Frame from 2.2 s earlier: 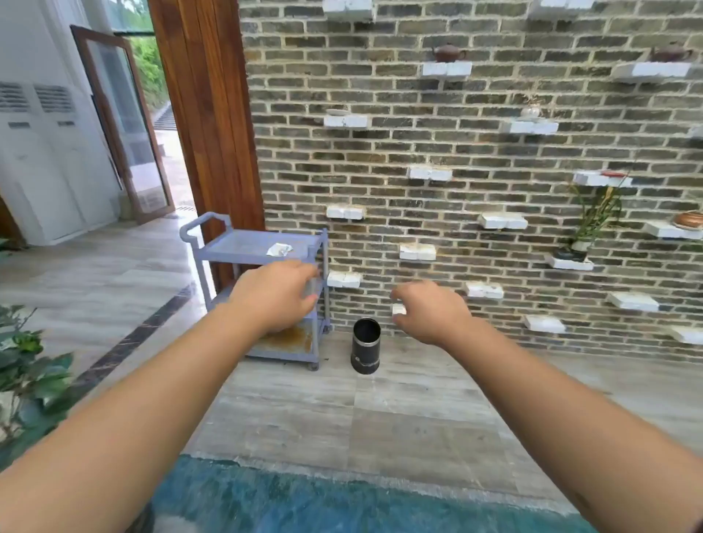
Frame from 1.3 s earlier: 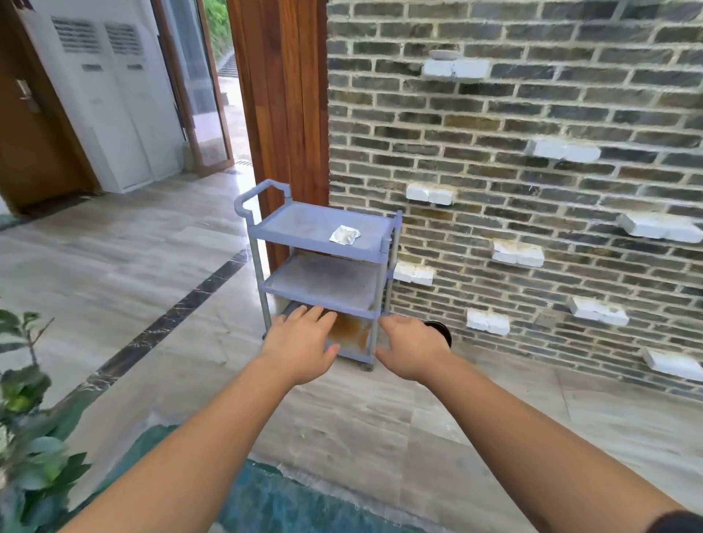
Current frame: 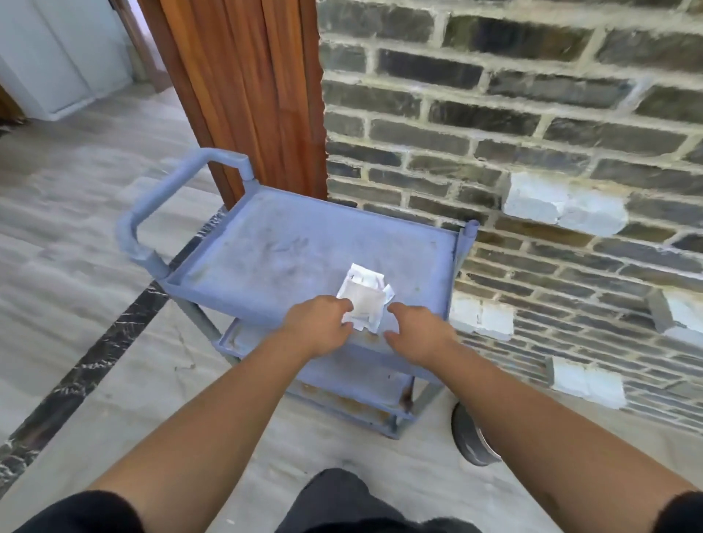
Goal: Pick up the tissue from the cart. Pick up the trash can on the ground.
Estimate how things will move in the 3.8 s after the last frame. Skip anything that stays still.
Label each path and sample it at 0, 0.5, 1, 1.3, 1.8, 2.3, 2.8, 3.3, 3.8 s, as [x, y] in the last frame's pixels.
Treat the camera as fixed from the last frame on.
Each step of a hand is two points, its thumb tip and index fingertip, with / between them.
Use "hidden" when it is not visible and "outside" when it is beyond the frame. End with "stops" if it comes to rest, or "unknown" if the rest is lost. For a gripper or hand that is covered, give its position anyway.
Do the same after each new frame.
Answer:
white tissue: [365, 299] [366, 297] [371, 280] [403, 276] [556, 345] [690, 441] [606, 453] [543, 435] [546, 428]
black trash can with metal rim: [475, 435] [475, 435] [475, 435] [475, 435] [475, 435] [475, 435] [475, 435] [492, 418] [490, 425]
left hand: [349, 320]/[349, 307] [352, 288]/[352, 279] [353, 278]/[352, 276] [389, 262]/[389, 258] [540, 328]/[541, 323] [638, 419]/[649, 412] [539, 427]/[543, 419] [505, 469]/[500, 456] [502, 447]/[495, 446]
right hand: [385, 330]/[390, 310] [373, 298]/[381, 289] [380, 289]/[380, 289] [416, 275]/[413, 272] [570, 340]/[561, 329] [702, 434]/[685, 420] [614, 450]/[605, 439] [548, 435]/[544, 427] [550, 426]/[550, 422]

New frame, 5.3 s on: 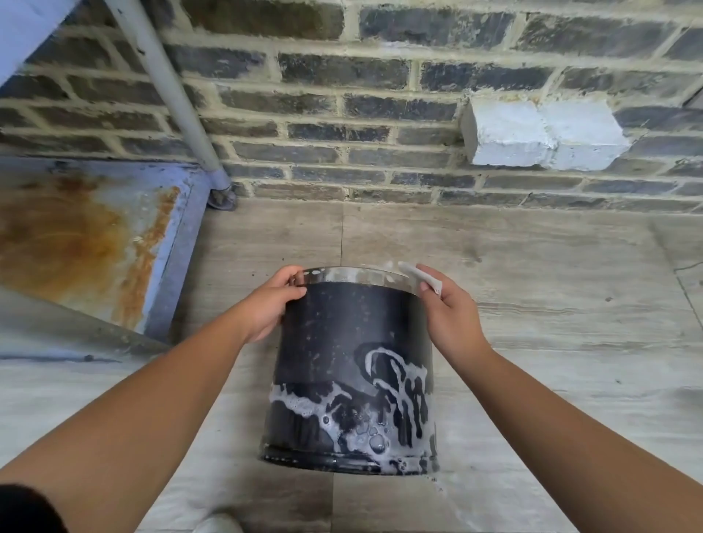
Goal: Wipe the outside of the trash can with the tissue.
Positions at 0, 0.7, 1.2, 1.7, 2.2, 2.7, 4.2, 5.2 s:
white tissue: [422, 276] [279, 277] [306, 280] [355, 277] [387, 280] [458, 314] [365, 387] [383, 388]
black trash can with metal rim: [351, 368] [355, 384] [353, 377] [353, 373] [347, 371] [343, 369] [347, 365] [344, 363]
left hand: [301, 290]/[310, 284] [354, 356]/[354, 312] [351, 357]/[349, 309] [358, 360]/[358, 310] [351, 360]/[352, 310] [345, 353]/[348, 310] [326, 321]/[342, 294] [328, 325]/[335, 294]
right hand: [421, 283]/[404, 265] [301, 271]/[266, 263] [333, 282]/[306, 274] [391, 285]/[357, 271] [421, 293]/[391, 277] [471, 303]/[458, 309] [366, 369]/[375, 367] [373, 375]/[393, 377]

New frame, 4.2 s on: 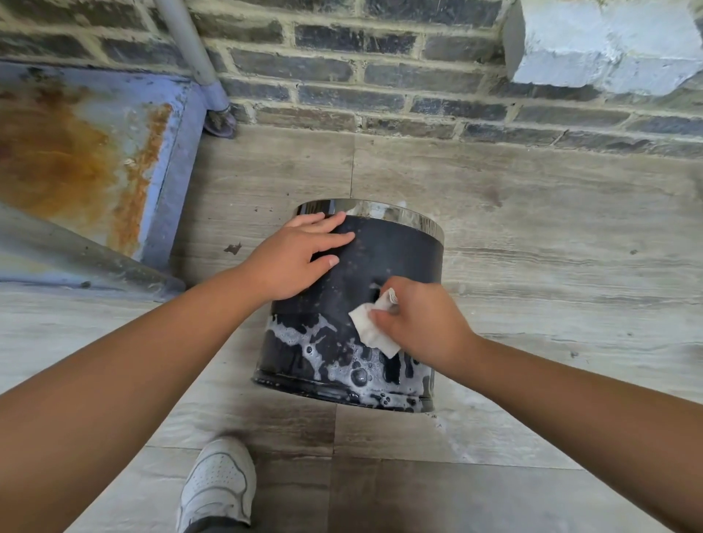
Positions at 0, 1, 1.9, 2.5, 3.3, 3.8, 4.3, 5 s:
white tissue: [373, 325] [392, 326] [352, 273] [346, 286] [377, 303] [403, 324] [414, 340] [445, 354]
left hand: [335, 256]/[353, 228] [337, 261]/[345, 228] [327, 253]/[345, 227] [325, 249]/[351, 228] [325, 252]/[345, 230] [315, 252]/[335, 229] stops
right hand: [375, 307]/[386, 306] [383, 314]/[404, 316] [338, 251]/[353, 243] [333, 283]/[350, 238] [376, 338]/[360, 298] [405, 350]/[388, 317] [432, 359]/[408, 333] [469, 355]/[463, 337]

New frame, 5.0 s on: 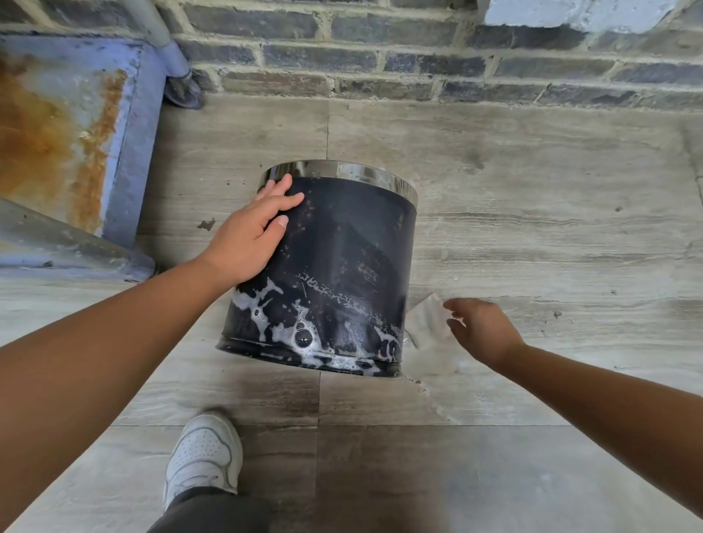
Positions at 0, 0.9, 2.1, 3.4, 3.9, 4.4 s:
white tissue: [427, 320] [335, 218] [259, 307] [396, 350] [456, 374] [316, 246]
black trash can with metal rim: [326, 269] [311, 276] [333, 284] [340, 277] [342, 275] [338, 283]
left hand: [282, 217]/[302, 191] [232, 232]/[229, 207] [270, 349]/[262, 306] [241, 334]/[247, 313] [235, 336]/[247, 314] [305, 365]/[288, 278]
right hand: [450, 319]/[445, 302] [331, 204]/[336, 196] [255, 298]/[264, 301] [415, 358]/[398, 364] [460, 368]/[456, 373] [306, 268]/[296, 248]

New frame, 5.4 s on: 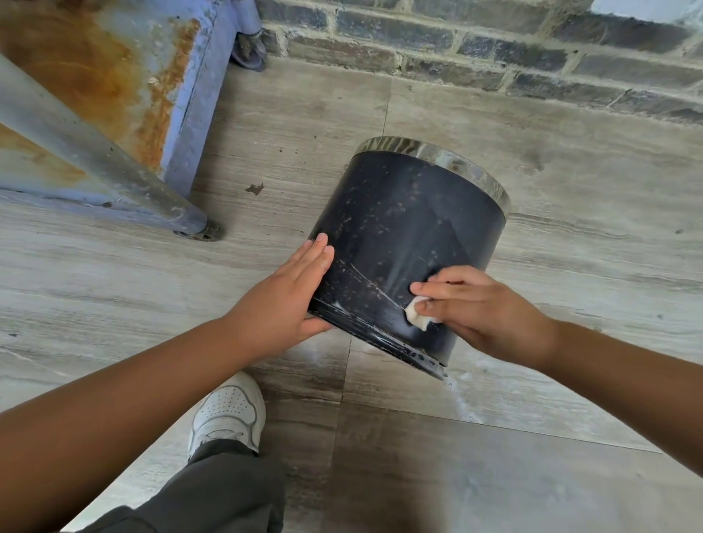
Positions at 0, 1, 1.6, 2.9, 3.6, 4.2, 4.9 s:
white tissue: [418, 312] [315, 303] [411, 366] [345, 285] [401, 320] [432, 327] [434, 307]
black trash can with metal rim: [409, 253] [405, 248] [408, 248] [410, 260] [392, 248] [385, 236] [365, 227]
left hand: [336, 321]/[330, 244] [332, 317]/[319, 238] [327, 315]/[326, 237] [340, 321]/[339, 266] [301, 300]/[309, 244] [281, 279]/[292, 226] [297, 322]/[291, 252]
right hand: [433, 311]/[416, 306] [341, 300]/[318, 301] [432, 358]/[410, 356] [369, 281]/[342, 282] [429, 322]/[404, 316] [424, 337]/[427, 332] [431, 314]/[428, 303]

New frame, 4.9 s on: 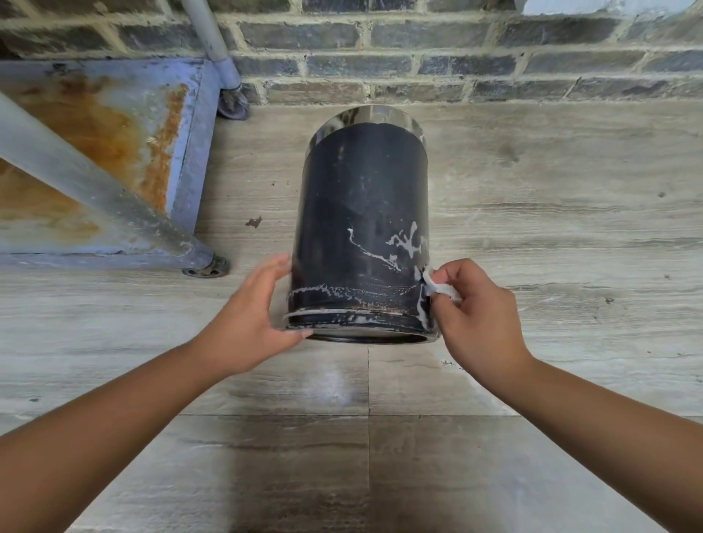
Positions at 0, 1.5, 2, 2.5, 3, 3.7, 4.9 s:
white tissue: [440, 288] [380, 339] [334, 195] [304, 306] [359, 294] [324, 214] [339, 250]
black trash can with metal rim: [361, 225] [328, 224] [312, 225] [297, 223] [291, 227] [321, 240] [347, 232]
left hand: [312, 329]/[297, 263] [278, 318]/[291, 281] [274, 321]/[276, 259] [248, 316]/[244, 256] [227, 317]/[226, 248] [260, 329]/[250, 277] [301, 320]/[290, 263]
right hand: [439, 296]/[434, 284] [391, 333]/[366, 323] [337, 209]/[314, 186] [315, 304]/[288, 293] [349, 286]/[335, 269] [325, 221]/[308, 209] [338, 255]/[317, 251]

